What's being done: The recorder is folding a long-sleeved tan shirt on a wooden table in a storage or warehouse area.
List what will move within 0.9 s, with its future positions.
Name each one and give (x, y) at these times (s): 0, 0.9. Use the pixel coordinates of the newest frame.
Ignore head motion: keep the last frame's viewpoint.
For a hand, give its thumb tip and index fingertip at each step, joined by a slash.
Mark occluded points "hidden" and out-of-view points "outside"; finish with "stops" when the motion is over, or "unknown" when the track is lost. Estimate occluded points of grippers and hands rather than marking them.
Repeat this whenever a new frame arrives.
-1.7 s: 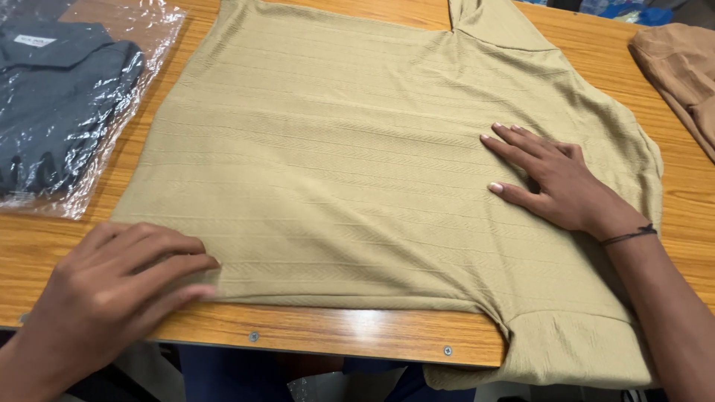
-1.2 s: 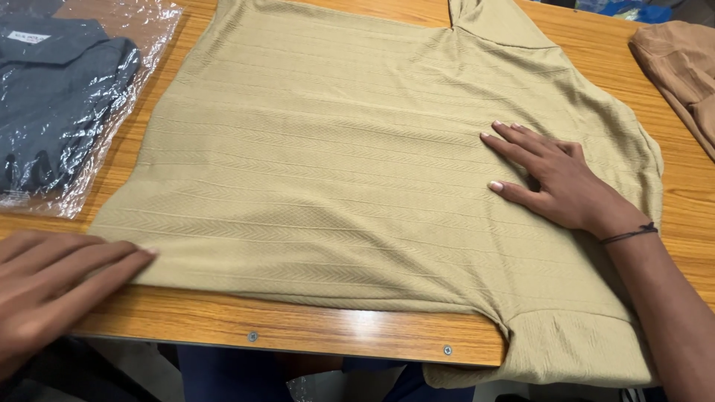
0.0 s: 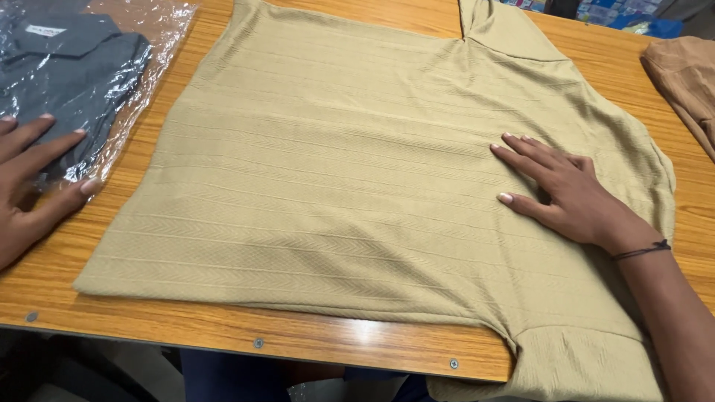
left hand: (98, 197)/(72, 145) (204, 316)/(207, 271)

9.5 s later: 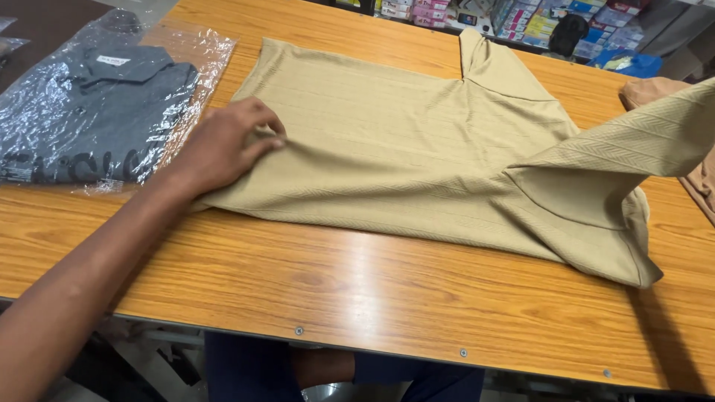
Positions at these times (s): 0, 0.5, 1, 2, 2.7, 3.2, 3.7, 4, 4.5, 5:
tan long-sleeved shirt: (425, 162) (421, 161) (413, 149) (419, 149) (418, 147) (412, 151) (422, 152) (422, 158) (420, 161) (415, 163)
left hand: (283, 153)/(282, 147) (273, 137)/(268, 124) (470, 206)/(466, 122) (426, 179)/(428, 144) (432, 159)/(427, 134) (456, 205)/(449, 204) (449, 192)/(453, 188) (422, 236)/(442, 233) (405, 244)/(406, 236) (434, 227)/(440, 177)

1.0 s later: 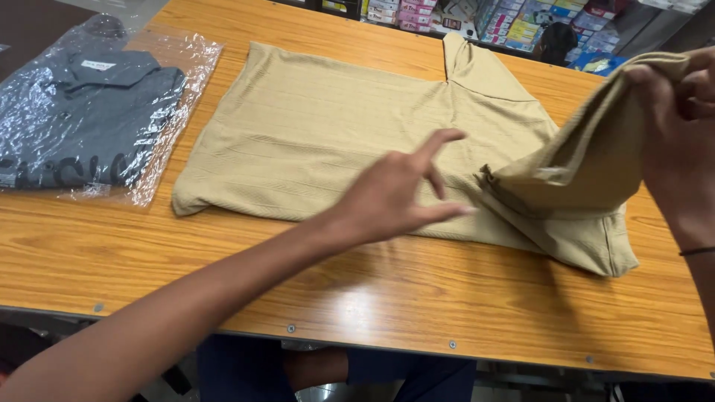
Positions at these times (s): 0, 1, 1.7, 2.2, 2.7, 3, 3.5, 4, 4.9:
tan long-sleeved shirt: (408, 154) (413, 154) (412, 152) (407, 156) (417, 157) (417, 163) (415, 166) (410, 168) (417, 194)
left hand: (465, 211)/(460, 128) (421, 184)/(423, 149) (426, 164)/(421, 140) (451, 209)/(444, 208) (444, 197)/(448, 194) (418, 241)/(438, 238) (402, 250)/(402, 241) (430, 231)/(434, 181) (378, 253)/(381, 195)
right hand: (669, 103)/(688, 97) (569, 221)/(581, 196) (594, 227)/(599, 205) (609, 233)/(602, 218) (631, 191)/(630, 177) (615, 221)/(597, 205) (586, 278)/(574, 247) (510, 227)/(503, 183) (532, 271)/(527, 219)

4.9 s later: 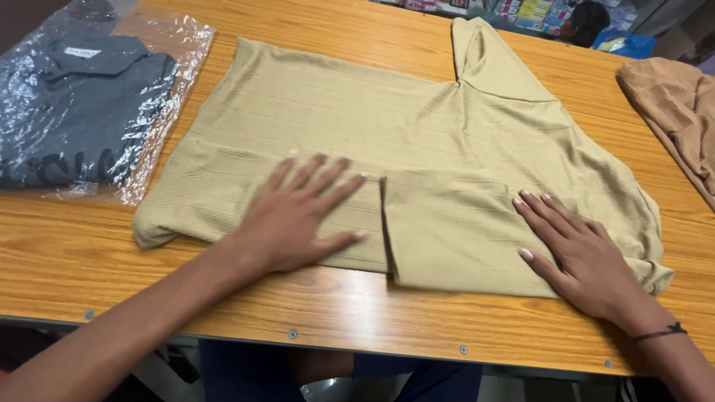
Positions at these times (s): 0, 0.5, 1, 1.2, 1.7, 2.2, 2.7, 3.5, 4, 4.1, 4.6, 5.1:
tan long-sleeved shirt: (404, 176) (401, 177) (404, 173) (406, 172) (405, 169) (402, 169) (400, 174) (395, 193) (394, 191) (393, 190) (391, 195) (392, 196)
left hand: (363, 237)/(367, 178) (246, 216)/(236, 157) (248, 216)/(235, 159) (248, 215)/(235, 157) (242, 212)/(232, 153) (229, 204)/(220, 149) (228, 219)/(214, 153) (305, 109)/(299, 78) (290, 105)/(279, 70) stops
right hand: (523, 254)/(519, 200) (497, 224)/(499, 169) (428, 171)/(418, 157) (425, 172)/(422, 157) (395, 226)/(384, 167) (407, 197)/(401, 147) (421, 182)/(418, 148) (516, 147)/(521, 118) (518, 142)/(523, 113) (519, 140)/(527, 111) (523, 140)/(531, 113) (550, 135)/(553, 115)

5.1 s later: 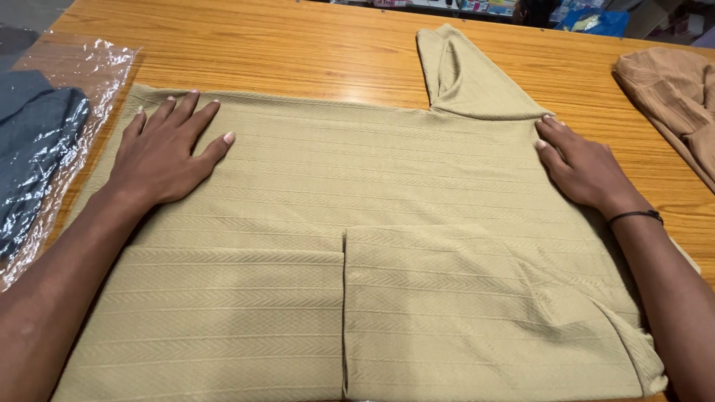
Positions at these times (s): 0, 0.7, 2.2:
left hand: (230, 142)/(213, 101) (224, 142)/(207, 100) (185, 110)/(157, 96)
right hand: (541, 147)/(540, 122) (523, 151)/(536, 114) (549, 131)/(543, 122)

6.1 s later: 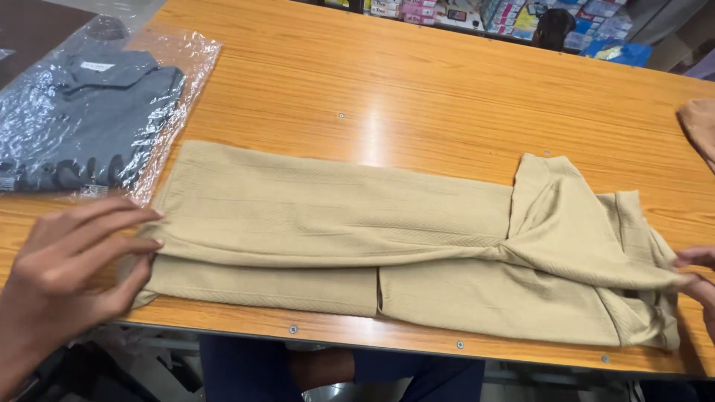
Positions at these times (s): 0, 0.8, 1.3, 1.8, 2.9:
tan long-sleeved shirt: (408, 243) (396, 242) (399, 242) (402, 243) (422, 253)
left hand: (146, 254)/(149, 244) (293, 277)/(297, 240) (313, 282)/(314, 256) (296, 283)/(316, 266) (170, 286)/(195, 238)

